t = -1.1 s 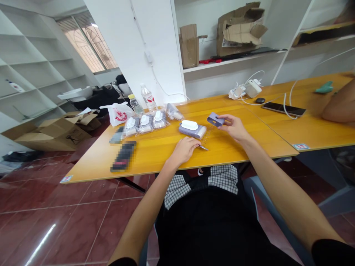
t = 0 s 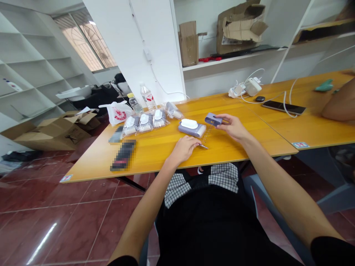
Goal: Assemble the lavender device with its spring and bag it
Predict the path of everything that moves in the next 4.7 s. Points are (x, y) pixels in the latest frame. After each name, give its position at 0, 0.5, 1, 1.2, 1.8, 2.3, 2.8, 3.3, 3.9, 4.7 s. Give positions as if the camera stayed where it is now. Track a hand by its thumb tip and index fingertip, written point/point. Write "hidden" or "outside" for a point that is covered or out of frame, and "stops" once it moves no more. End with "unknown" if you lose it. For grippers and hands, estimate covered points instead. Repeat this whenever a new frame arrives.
lavender end cap: (214, 120) (215, 121) (215, 121) (215, 121) (215, 122) (215, 122) (215, 122) (215, 121) (214, 122) (206, 129)
spring with lavender plate: (202, 146) (202, 145) (203, 146) (203, 146) (203, 146) (203, 145) (203, 146) (203, 146) (202, 145) (196, 153)
left hand: (198, 144)/(201, 145) (198, 143)/(201, 144) (198, 143)/(201, 145) (198, 143)/(201, 145) (198, 143)/(201, 144) (198, 143)/(201, 144) (198, 143)/(201, 145) (198, 144)/(201, 145) (197, 143)/(201, 140) (198, 141)/(200, 132)
right hand: (214, 128)/(215, 118) (216, 128)/(216, 119) (217, 127)/(216, 118) (217, 127)/(216, 118) (216, 127)/(215, 118) (216, 126)/(215, 118) (217, 127)/(215, 118) (217, 125)/(216, 117) (214, 125)/(215, 120) (209, 126)/(208, 125)

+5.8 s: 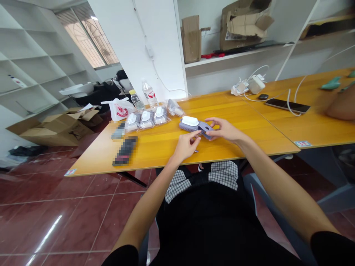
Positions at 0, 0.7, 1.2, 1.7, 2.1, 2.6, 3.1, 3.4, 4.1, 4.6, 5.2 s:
lavender device body with white oval top: (190, 123) (190, 123) (192, 124) (175, 132) (178, 132) (185, 133) (187, 134) stops
lavender end cap: (206, 131) (216, 127) (232, 117) (231, 118) (230, 118) (225, 123) (223, 123) (223, 124) (220, 123) (220, 123) (217, 126)
spring with lavender plate: (197, 150) (200, 146) (212, 130) (211, 130) (210, 132) (204, 134) (202, 130) (202, 128) (203, 131) stops
left hand: (199, 138)/(202, 131) (193, 130)/(196, 130) (202, 137)/(206, 125) (180, 134)/(181, 135) (182, 141)/(182, 138) (182, 142)/(176, 124) (185, 145)/(181, 125) (186, 144)/(180, 125) (186, 146)/(182, 128) stops
right hand: (205, 134)/(203, 123) (211, 130)/(211, 120) (228, 118)/(230, 109) (227, 119)/(228, 110) (225, 120)/(227, 111) (219, 124)/(223, 117) (217, 123)/(223, 118) (216, 125)/(222, 118) (214, 125)/(218, 117) (213, 123)/(219, 116) (211, 128)/(216, 120)

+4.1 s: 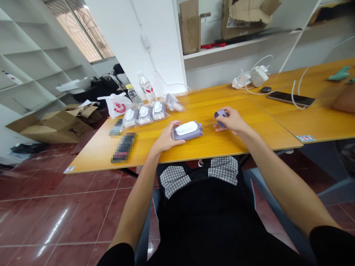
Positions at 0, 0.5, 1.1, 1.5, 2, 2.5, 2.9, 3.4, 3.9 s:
lavender end cap: (220, 118) (220, 118) (217, 122) (213, 124) (210, 125) stops
left hand: (185, 142)/(181, 123) (186, 143)/(183, 125) (185, 142)/(182, 125) (188, 144)/(184, 126) (189, 143)/(185, 126) (190, 143)/(186, 126) (190, 142)/(185, 126) (191, 142)/(189, 126) (190, 142)/(189, 126)
right hand: (214, 120)/(218, 112) (213, 118)/(219, 111) (210, 123)/(216, 115) (206, 121)/(210, 117) (206, 119)/(207, 118) stops

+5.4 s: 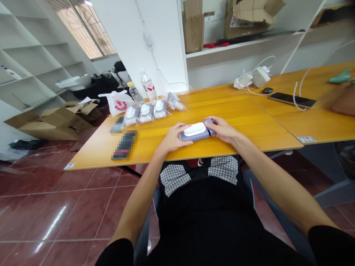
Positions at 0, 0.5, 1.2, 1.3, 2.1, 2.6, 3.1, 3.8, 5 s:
lavender device body with white oval top: (195, 132) (196, 131) (195, 131) (195, 131) (195, 132) (196, 132) (195, 126) (193, 123) (193, 123)
left hand: (193, 143)/(193, 126) (194, 142)/(193, 126) (193, 142)/(192, 126) (194, 142)/(193, 126) (193, 142)/(192, 126) (195, 143)/(194, 126) (188, 135)/(182, 122) (183, 135)/(180, 125) (177, 133)/(176, 125)
right hand: (204, 123)/(205, 121) (206, 118)/(206, 121) (204, 119)/(205, 121) (204, 118)/(205, 121) (205, 119)/(205, 122) (207, 119)/(205, 122) (202, 128)/(204, 114) (210, 129)/(208, 121) unknown

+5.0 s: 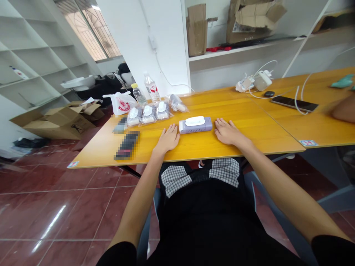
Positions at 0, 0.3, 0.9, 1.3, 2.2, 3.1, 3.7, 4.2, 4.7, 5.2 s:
clear plastic bag: hidden hidden hidden hidden hidden (196, 96) (203, 105) (181, 135) (180, 148) (178, 149)
left hand: (178, 134)/(178, 127) (178, 134)/(178, 127) (169, 103)/(168, 102) (166, 97)/(165, 99) (172, 98)/(167, 95) (196, 101)/(196, 99) (200, 120)/(211, 118) (196, 136)/(198, 136) (202, 143)/(207, 135) (199, 138)/(203, 139)

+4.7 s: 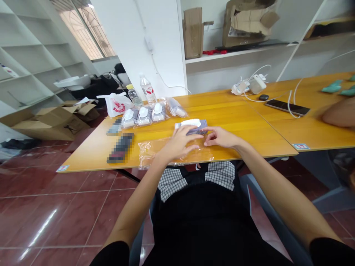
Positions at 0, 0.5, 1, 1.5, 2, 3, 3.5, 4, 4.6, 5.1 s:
lavender device body with white oval top: (191, 126) (191, 126) (191, 126) (191, 126) (191, 126) (214, 118) (217, 129) (205, 133) (203, 137) (199, 138)
lavender end cap: (204, 125) (204, 125) (204, 125) (204, 125) (204, 125) (231, 117) (235, 125) (221, 129) (219, 134) (213, 136)
clear plastic bag: (175, 151) (173, 152) (177, 147) (178, 150) (175, 143) (174, 144) (172, 144) (168, 146) stops
left hand: (197, 146)/(202, 139) (195, 142)/(198, 143) (185, 141)/(188, 140) (199, 150)/(196, 144) (189, 136)/(189, 138) (189, 137)/(189, 138) (185, 134)/(186, 133) (192, 142)/(191, 133) (189, 137)/(189, 138) (189, 137)/(189, 134)
right hand: (204, 145)/(197, 133) (202, 146)/(196, 131) (211, 143)/(202, 127) (207, 143)/(200, 128) (207, 139)/(203, 124) (225, 125)/(224, 108) (231, 135)/(226, 119) (219, 138)/(213, 122) (215, 142)/(210, 128) (210, 145)/(205, 132)

